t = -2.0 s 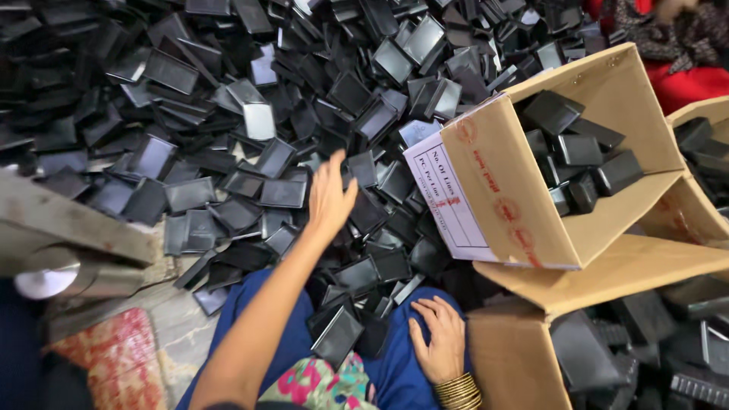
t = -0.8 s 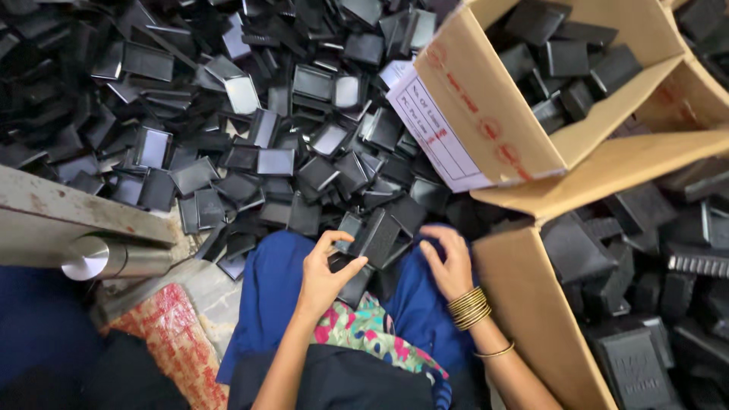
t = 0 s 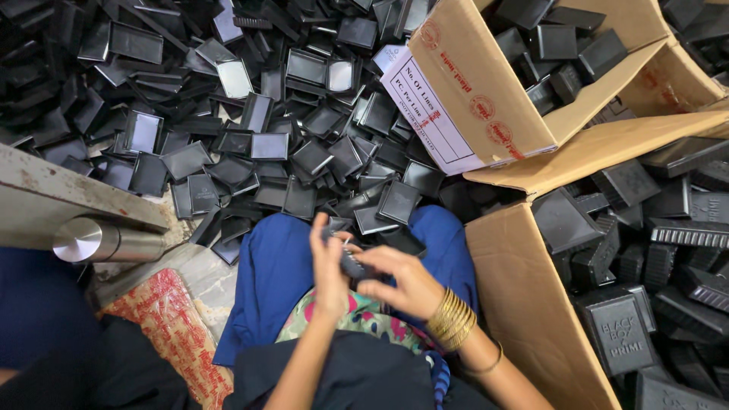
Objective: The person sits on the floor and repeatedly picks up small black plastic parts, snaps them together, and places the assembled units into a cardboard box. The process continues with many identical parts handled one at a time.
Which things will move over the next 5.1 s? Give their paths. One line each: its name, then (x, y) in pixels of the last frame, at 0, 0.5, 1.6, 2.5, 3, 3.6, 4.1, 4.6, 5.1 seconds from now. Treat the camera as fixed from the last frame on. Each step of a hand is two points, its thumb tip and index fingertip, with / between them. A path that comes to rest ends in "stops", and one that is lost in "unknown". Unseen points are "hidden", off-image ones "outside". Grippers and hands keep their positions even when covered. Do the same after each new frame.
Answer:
black plastic case tray: (347, 257) (324, 242) (354, 243) (363, 266) (417, 184) (504, 119) (612, 37) stops
black plastic case lid: (403, 241) (399, 257) (371, 234) (366, 258) (415, 182) (510, 112) (615, 35) stops
black plastic case tray: hidden hidden hidden hidden hidden hidden (248, 146) (271, 184) (277, 264)
black plastic case lid: hidden hidden hidden hidden hidden (399, 198) (399, 198) (398, 195) (415, 220)
left hand: (335, 239)/(323, 215) (294, 232)/(314, 208) (335, 232)/(350, 211) (331, 229)/(336, 240) (312, 223)/(324, 223) (220, 201)/(186, 215) (261, 152)/(254, 147) (288, 190)/(281, 193) (256, 226)/(261, 230)
right hand: (368, 285)/(366, 253) (403, 285)/(399, 254) (379, 257)/(392, 220) (372, 276)/(373, 251) (411, 218)/(413, 200) (405, 251)/(402, 235) (403, 239)/(401, 236) (386, 202)/(412, 186) (420, 229)/(434, 196)

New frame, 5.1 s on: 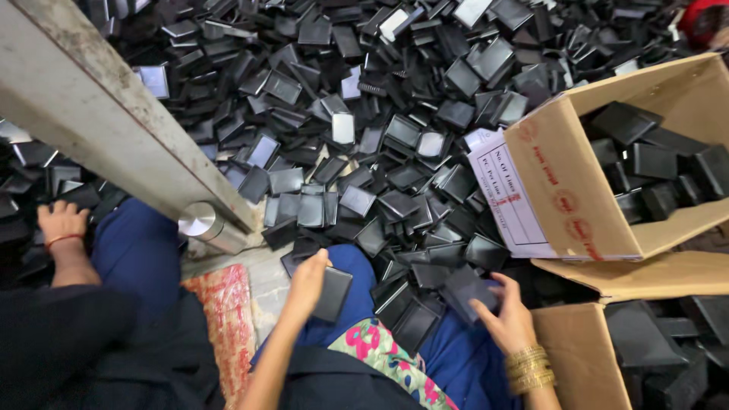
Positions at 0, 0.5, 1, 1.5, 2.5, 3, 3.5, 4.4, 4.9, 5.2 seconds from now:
black plastic case tray: (329, 294) (349, 278) (379, 289) (387, 304) (414, 322) (410, 316) (413, 316) (414, 337) (630, 179) (671, 172)
black plastic case lid: (468, 294) (455, 304) (465, 313) (478, 319) (441, 332) (459, 314) (428, 317) (422, 334) (634, 176) (676, 173)
left hand: (324, 254)/(325, 259) (351, 273)/(353, 253) (357, 266)/(383, 255) (393, 288)/(395, 275) (401, 297)/(424, 289) (385, 291)/(413, 282) (395, 296)/(414, 283) (410, 303)/(394, 311) (353, 263)/(358, 259) (402, 286)/(391, 276)
right hand: (471, 305)/(493, 277) (455, 330)/(461, 305) (460, 338)/(479, 305) (494, 327)/(502, 314) (450, 337)/(455, 307) (446, 340)/(462, 308) (413, 342)/(438, 298) (419, 355)/(425, 327) (537, 270)/(533, 240) (441, 324)/(440, 300)

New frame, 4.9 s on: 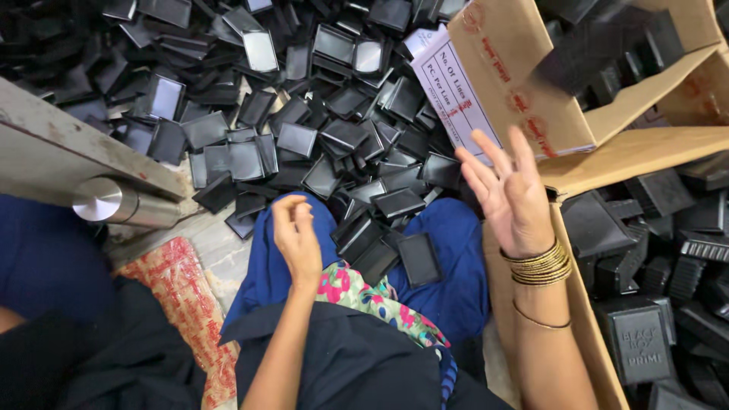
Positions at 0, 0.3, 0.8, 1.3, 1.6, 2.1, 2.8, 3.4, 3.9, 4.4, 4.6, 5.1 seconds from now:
black plastic case tray: (583, 57) (625, 41) (625, 41) (625, 41) (625, 41) (625, 41) (625, 41) (625, 41) (625, 41) hidden hidden hidden
black plastic case lid: (588, 52) (631, 41) (631, 41) (631, 41) (631, 41) (631, 41) (631, 41) (631, 41) (631, 41) hidden hidden hidden
black plastic case tray: (359, 237) (363, 241) (379, 252) (306, 217) (329, 219) (368, 229) (374, 236) (375, 257) outside (633, 57) stops
black plastic case lid: hidden hidden hidden (359, 224) (438, 213) (451, 231) (384, 234) (380, 252) outside (636, 55) stops
left hand: (305, 206)/(311, 201) (364, 218)/(350, 209) (363, 227)/(364, 215) (282, 219)/(315, 201) (302, 214)/(328, 197) (351, 215)/(359, 198) (360, 223)/(373, 205) (371, 225)/(355, 242) (351, 207)/(359, 208) (354, 93)/(329, 88) (366, 101)/(336, 98) (368, 118)/(350, 95)
right hand: (497, 175)/(489, 144) (408, 247)/(404, 223) (399, 255)/(396, 222) (369, 232)/(362, 206) (453, 226)/(447, 204) (445, 257)/(462, 233) (381, 265)/(393, 220) (382, 273)/(387, 253) (469, 173)/(482, 132) (441, 221)/(438, 215) stops

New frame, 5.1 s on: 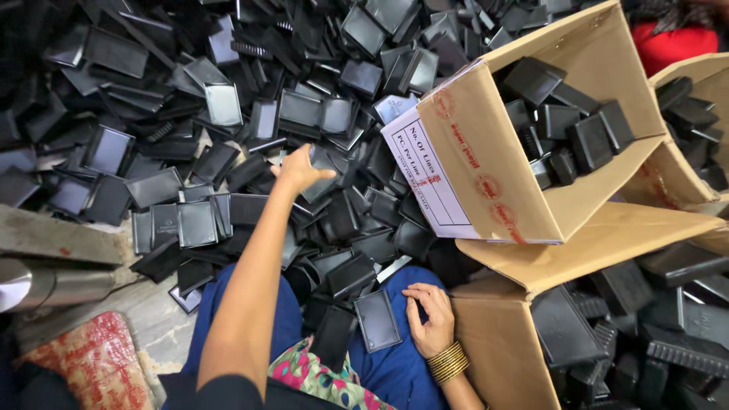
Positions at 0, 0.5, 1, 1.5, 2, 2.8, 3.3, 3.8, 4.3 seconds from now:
black plastic case tray: (322, 173) (356, 296) (369, 348) (317, 338) (319, 320) (345, 332) (349, 332) (348, 352) (340, 351)
black plastic case lid: hidden (366, 289) (378, 318) (419, 328) (419, 336) (359, 330) (358, 330) (353, 347) (346, 345)
left hand: (335, 180)/(317, 154) (359, 312)/(347, 279) (336, 322)/(367, 293) (293, 310)/(317, 299) (283, 300)/(338, 293) (327, 310)/(351, 286) (332, 317)/(354, 290) (324, 314)/(328, 320) (301, 298)/(321, 315)
right hand: (410, 298)/(407, 292) (400, 311)/(410, 282) (397, 328)/(402, 304) (402, 352)/(420, 317) (426, 346)/(431, 320) (346, 362)/(368, 302) (345, 366)/(367, 304) (352, 373)/(359, 323) (354, 367)/(363, 347)

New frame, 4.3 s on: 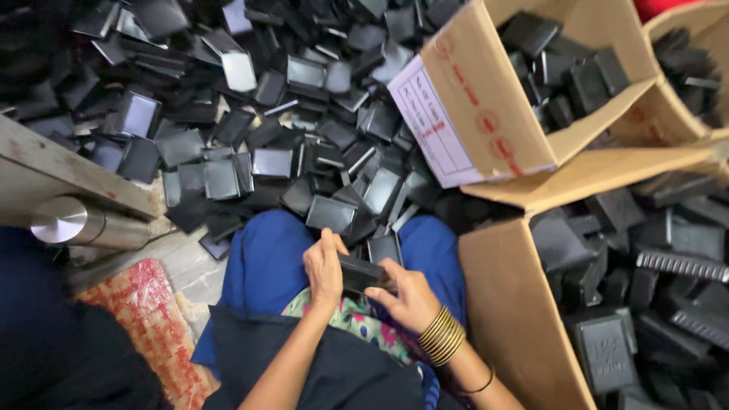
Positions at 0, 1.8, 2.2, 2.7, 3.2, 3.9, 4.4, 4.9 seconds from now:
black plastic case tray: hidden hidden hidden hidden (345, 220) (310, 281) (341, 258) (331, 278)
left hand: (322, 230)/(339, 250) (309, 61)/(309, 33) (339, 177)/(337, 164) (310, 119)/(290, 107) (337, 212)/(336, 207) (298, 275)/(290, 268) (300, 240)/(282, 212) (319, 244)/(322, 222)
right hand: (372, 288)/(379, 272) (432, 250)/(427, 242) (431, 246)/(426, 237) (431, 242)/(426, 233) (427, 238)/(422, 233) (329, 262)/(334, 245) (334, 289)/(339, 257) (336, 320)/(333, 303)

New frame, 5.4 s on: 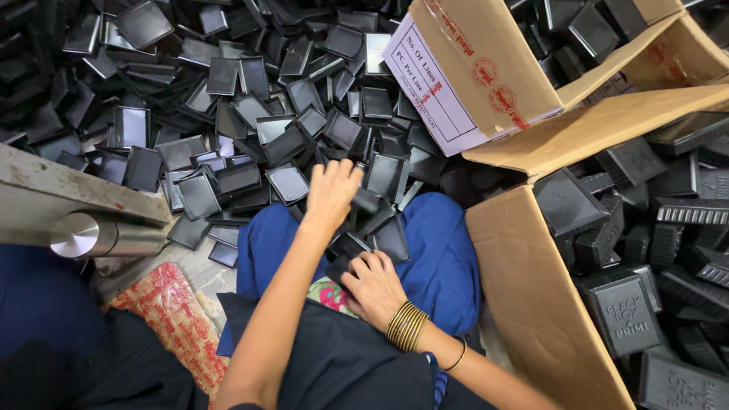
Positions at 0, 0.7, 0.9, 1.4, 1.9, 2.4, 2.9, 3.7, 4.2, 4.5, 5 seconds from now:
black plastic case tray: (341, 269) (336, 263) (344, 250) (364, 248) (368, 246) (367, 263) outside (598, 25) stops
black plastic case lid: (363, 199) (432, 261) (438, 253) (378, 245) (374, 241) (373, 258) outside (602, 22) stops
left hand: (343, 195)/(356, 174) (353, 285)/(341, 244) (348, 259)/(344, 231) (353, 235)/(363, 208) (342, 236)/(354, 210) (338, 226)/(340, 247) (323, 213)/(333, 211) (279, 74)/(239, 12) (290, 109)/(296, 78) (328, 173)/(354, 138) (280, 106)/(233, 80)
right hand: (347, 301)/(347, 280) (434, 284)/(447, 255) (435, 275)/(448, 242) (377, 267)/(392, 211) (377, 265)/(391, 215) (374, 283)/(382, 266) (430, 170)/(431, 147) (423, 211)/(420, 206) stops

